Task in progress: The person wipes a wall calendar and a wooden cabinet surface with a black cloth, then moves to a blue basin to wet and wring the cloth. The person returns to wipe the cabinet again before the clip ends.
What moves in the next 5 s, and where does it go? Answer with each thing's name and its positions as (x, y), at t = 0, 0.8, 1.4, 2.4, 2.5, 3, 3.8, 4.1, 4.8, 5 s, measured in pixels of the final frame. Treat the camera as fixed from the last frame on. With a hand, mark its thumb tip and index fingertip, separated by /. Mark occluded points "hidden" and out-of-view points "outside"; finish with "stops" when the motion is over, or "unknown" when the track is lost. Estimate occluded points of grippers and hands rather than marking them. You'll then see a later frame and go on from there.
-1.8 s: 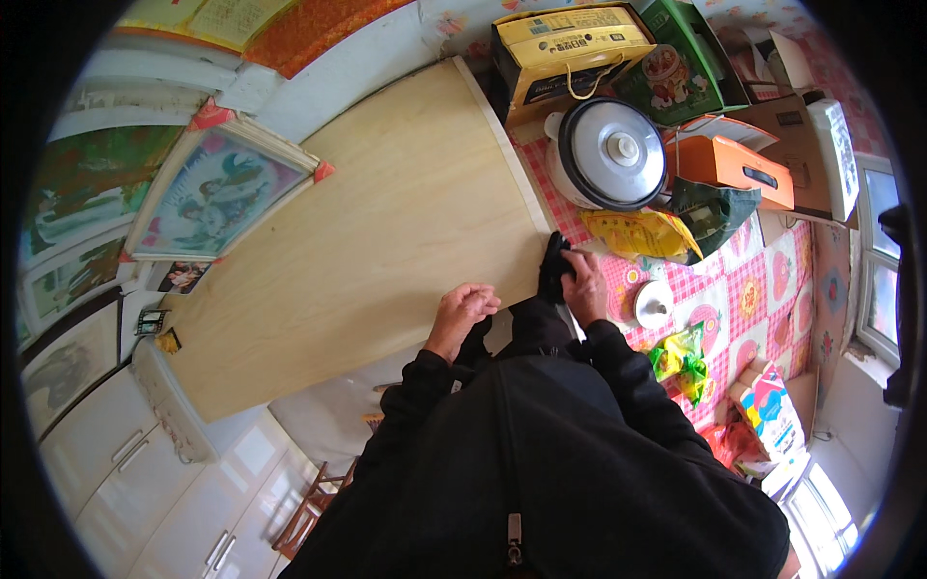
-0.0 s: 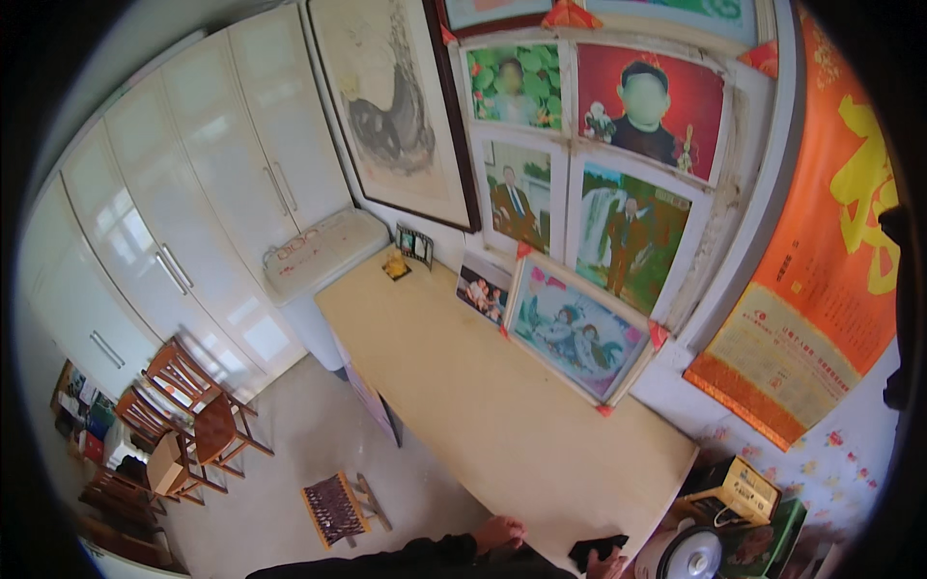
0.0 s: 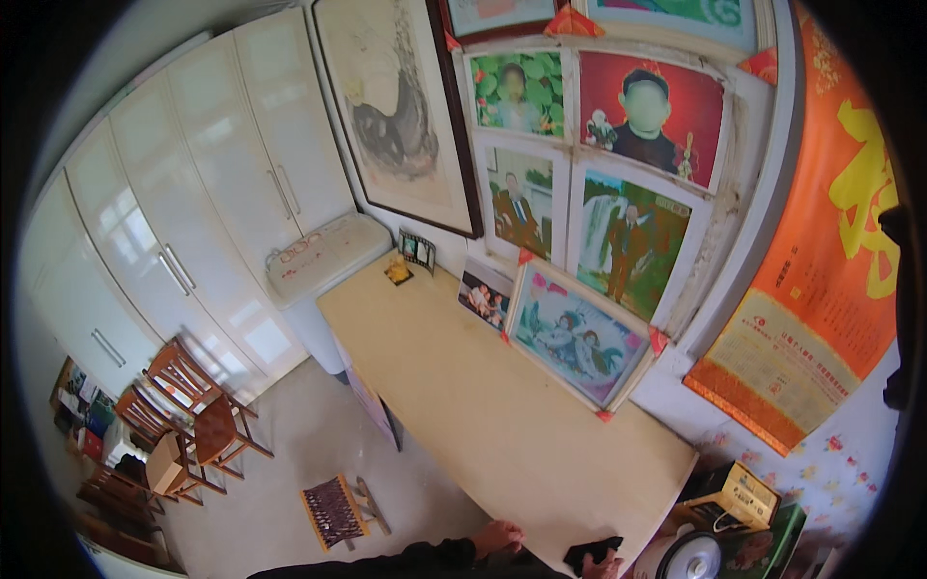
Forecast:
black cloth with white stars: (591, 553) (597, 551) (562, 516) (560, 414) (558, 393) (454, 427) (460, 409) stops
left hand: (524, 534)/(523, 540) (507, 524)/(510, 531) (499, 532)/(501, 538) (461, 535)/(466, 540) (455, 535)/(460, 540) (447, 516)/(453, 520) (433, 518)/(440, 523) stops
right hand: (585, 553)/(612, 547) (596, 551)/(617, 548) (572, 533)/(588, 519) (579, 428)/(583, 420) (566, 409)/(572, 401) (476, 459)/(476, 448) (551, 394)/(550, 377) (550, 392)/(548, 380) (549, 380)/(552, 378) (546, 380)/(551, 379)

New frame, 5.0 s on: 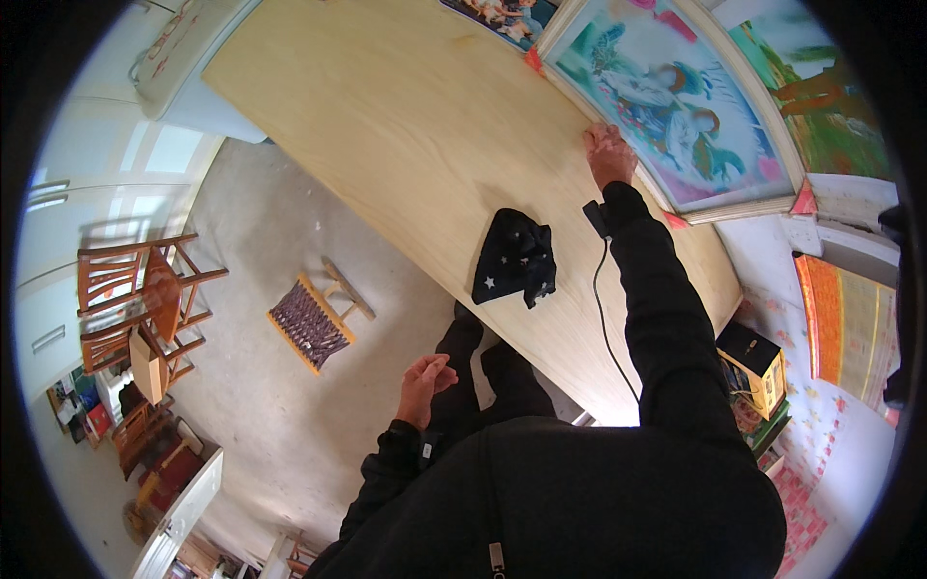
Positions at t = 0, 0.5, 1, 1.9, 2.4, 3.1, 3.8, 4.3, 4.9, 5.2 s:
black cloth with white stars: (514, 259) (514, 259) (514, 271) (675, 286) (659, 373) (662, 413) (663, 431) (669, 440) (713, 491) (713, 494)
left hand: (440, 358)/(447, 359) (443, 360)/(452, 360) (454, 362)/(461, 363) (462, 355)/(466, 356) (535, 361)/(537, 360) (570, 373)/(565, 377) (590, 393)/(578, 375) (609, 404)/(597, 384) (645, 439)/(652, 419) (649, 434)/(652, 415)
right hand: (587, 133)/(592, 132) (484, 230)/(475, 222) (517, 272)/(518, 246) (652, 293)/(661, 275) (604, 347)/(611, 334) (621, 390)/(630, 382) (610, 392)/(618, 386) (597, 407)/(606, 399) (643, 443)/(645, 433) (644, 443)/(648, 436)

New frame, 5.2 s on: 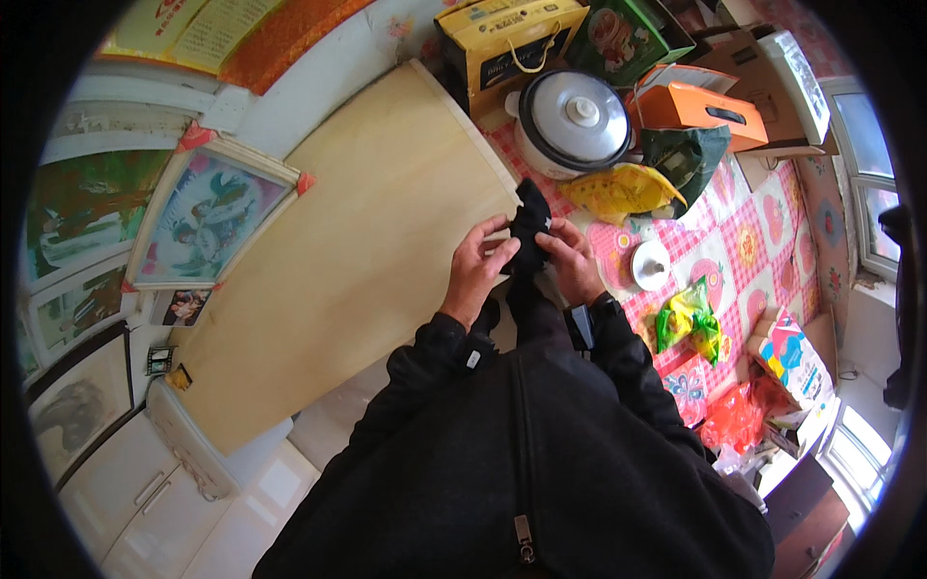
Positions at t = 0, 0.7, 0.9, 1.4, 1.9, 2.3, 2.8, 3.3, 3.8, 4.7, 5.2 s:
black cloth with white stars: (529, 224) (534, 129) (545, 196) (599, 105) (546, 252) (565, 297) (579, 345) (602, 445) (610, 506) (612, 513) (625, 531)
left hand: (512, 240)/(504, 221) (483, 255)/(490, 253) (482, 252)/(489, 250) (502, 254)/(506, 255) (532, 246)/(544, 251) (566, 309)/(573, 291) (565, 350)/(573, 326) (593, 456)/(606, 428) (606, 509)/(610, 499) (615, 507)/(615, 503) (632, 527)/(630, 523)
right hand: (542, 236)/(539, 225) (545, 129)/(547, 115) (565, 185)/(564, 173) (619, 103)/(620, 95) (566, 258)/(560, 240) (575, 306)/(575, 299) (590, 365)/(589, 360) (607, 460)/(606, 455) (606, 518)/(606, 515) (603, 528)/(600, 526) (618, 542)/(616, 539)

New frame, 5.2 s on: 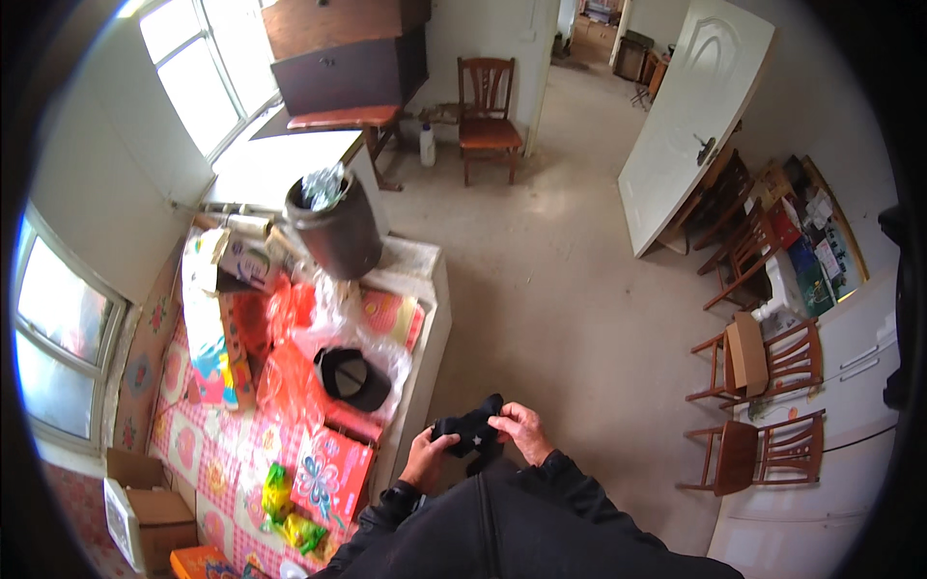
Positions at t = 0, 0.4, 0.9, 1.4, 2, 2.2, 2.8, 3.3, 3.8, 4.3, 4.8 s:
black cloth with white stars: (471, 428) (525, 370) (563, 294) (574, 236) (593, 173) (595, 159) (595, 115) (588, 98) (588, 76) (573, 64) (550, 54)
left hand: (455, 437)/(458, 428) (508, 371)/(511, 369) (535, 294)/(541, 300) (546, 226)/(555, 238) (576, 177)/(581, 182) (582, 167)/(583, 172) (586, 121)/(588, 125) (577, 97)/(579, 99) (579, 75)/(579, 77) (567, 65)/(568, 69) (545, 59)/(546, 61)
right hand: (493, 418)/(495, 420) (549, 361)/(548, 366) (587, 282)/(584, 287) (598, 223)/(595, 227) (607, 160)/(603, 164) (608, 148)/(604, 151) (608, 107)/(606, 110) (599, 97)/(600, 100) (597, 74)/(597, 76) (577, 58)/(578, 61) (553, 48)/(554, 50)

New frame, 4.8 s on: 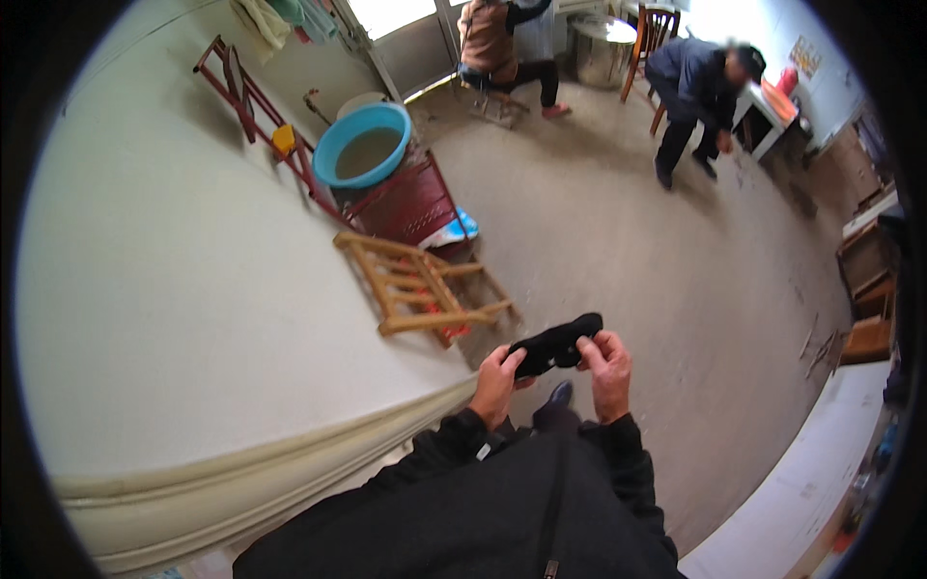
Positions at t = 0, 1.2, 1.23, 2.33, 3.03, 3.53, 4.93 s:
black cloth with white stars: (555, 346) (450, 129) (446, 127) (374, 124) (380, 158) (394, 168) (382, 166)
left hand: (521, 350)/(527, 350) (436, 148)/(436, 151) (432, 145)/(432, 148) (360, 143)/(359, 150) (380, 171)/(368, 180) (398, 173)/(391, 178) (370, 175)/(369, 181)
right hand: (583, 338)/(584, 340) (465, 107)/(469, 106) (459, 104)/(464, 104) (388, 106)/(390, 104) (385, 146)/(382, 144) (392, 158)/(392, 159) (383, 151)/(381, 152)

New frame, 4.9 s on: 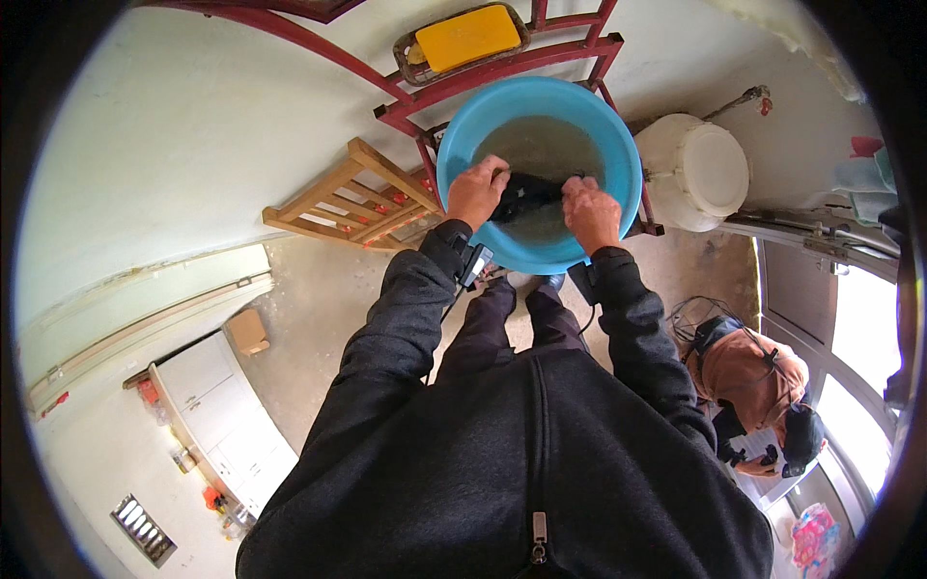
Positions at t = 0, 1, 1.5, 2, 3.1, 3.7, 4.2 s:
left hand: (507, 175)/(502, 169) (523, 190)/(519, 178) (518, 172)/(509, 161) (530, 192)/(544, 156) (522, 195)/(526, 177) (519, 210)/(521, 207) (528, 195)/(526, 189)
right hand: (567, 197)/(567, 192) (544, 212)/(548, 200) (571, 183)/(571, 178) (559, 197)/(556, 170) (560, 199)/(568, 179) (563, 210)/(566, 197) (569, 203)/(569, 184)

